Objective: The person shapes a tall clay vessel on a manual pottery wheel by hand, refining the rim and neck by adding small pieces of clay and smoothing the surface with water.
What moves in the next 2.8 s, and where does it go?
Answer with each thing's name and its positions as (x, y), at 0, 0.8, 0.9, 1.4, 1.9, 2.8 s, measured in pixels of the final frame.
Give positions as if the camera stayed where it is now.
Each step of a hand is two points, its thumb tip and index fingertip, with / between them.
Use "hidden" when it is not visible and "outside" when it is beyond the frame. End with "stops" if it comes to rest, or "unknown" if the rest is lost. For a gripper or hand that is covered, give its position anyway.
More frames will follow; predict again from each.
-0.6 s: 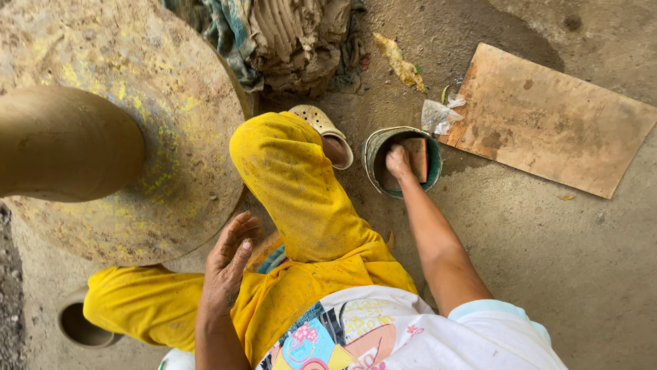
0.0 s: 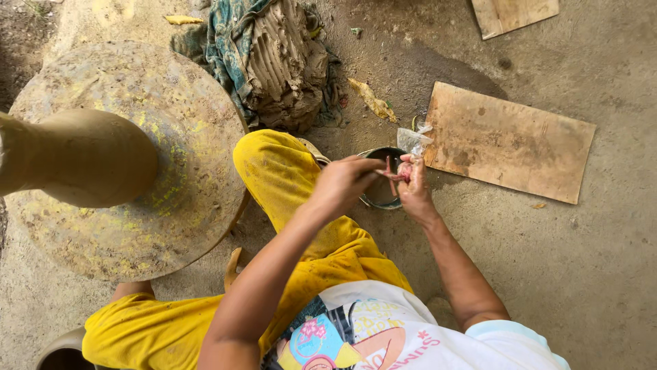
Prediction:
small pink rag with cutting string: (404, 171) (470, 170) (478, 163) hidden hidden hidden
left hand: (377, 180)/(383, 164) (474, 178)/(463, 171) (485, 171)/(473, 165) (401, 186)/(410, 180) (425, 191)/(433, 188) (479, 120)/(493, 106)
right hand: (399, 179)/(401, 158) (401, 197)/(402, 182) (396, 196)/(397, 179) (389, 207)/(391, 190) (401, 195)/(397, 187) (397, 199)/(388, 187)

